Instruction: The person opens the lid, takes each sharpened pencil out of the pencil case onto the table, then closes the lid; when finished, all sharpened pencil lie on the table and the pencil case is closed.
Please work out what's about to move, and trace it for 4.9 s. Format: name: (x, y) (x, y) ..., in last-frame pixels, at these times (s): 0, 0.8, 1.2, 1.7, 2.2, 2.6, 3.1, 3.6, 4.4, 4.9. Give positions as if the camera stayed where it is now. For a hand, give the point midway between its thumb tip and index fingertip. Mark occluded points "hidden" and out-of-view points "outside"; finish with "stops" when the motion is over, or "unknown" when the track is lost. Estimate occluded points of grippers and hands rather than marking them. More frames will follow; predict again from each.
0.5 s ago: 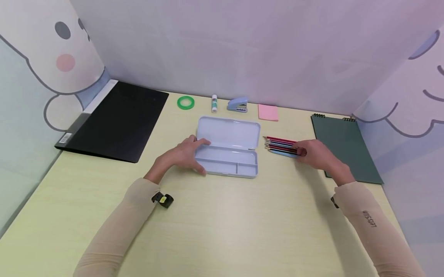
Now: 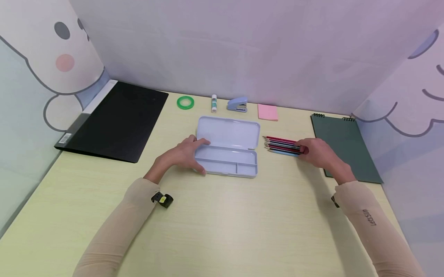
light blue pencil case: (227, 150) (227, 150) (227, 150) (227, 150) (228, 150) (227, 153) (227, 155) (226, 156) stops
left hand: (207, 159) (207, 159) (207, 159) (207, 159) (207, 158) (207, 158) (200, 158) (192, 149) (222, 155) (221, 158)
right hand: (300, 153) (298, 151) (282, 139) (259, 125) (260, 122) (255, 128) (254, 132) (252, 139) (237, 164) (234, 166)

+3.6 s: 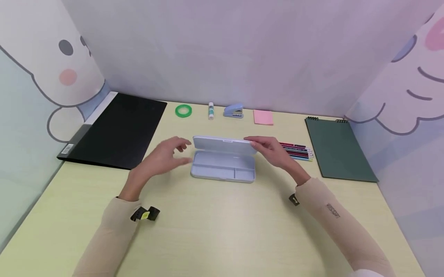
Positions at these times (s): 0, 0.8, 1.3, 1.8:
left hand: (190, 153) (219, 159) (219, 162) unknown
right hand: (248, 143) (235, 167) (232, 169) unknown

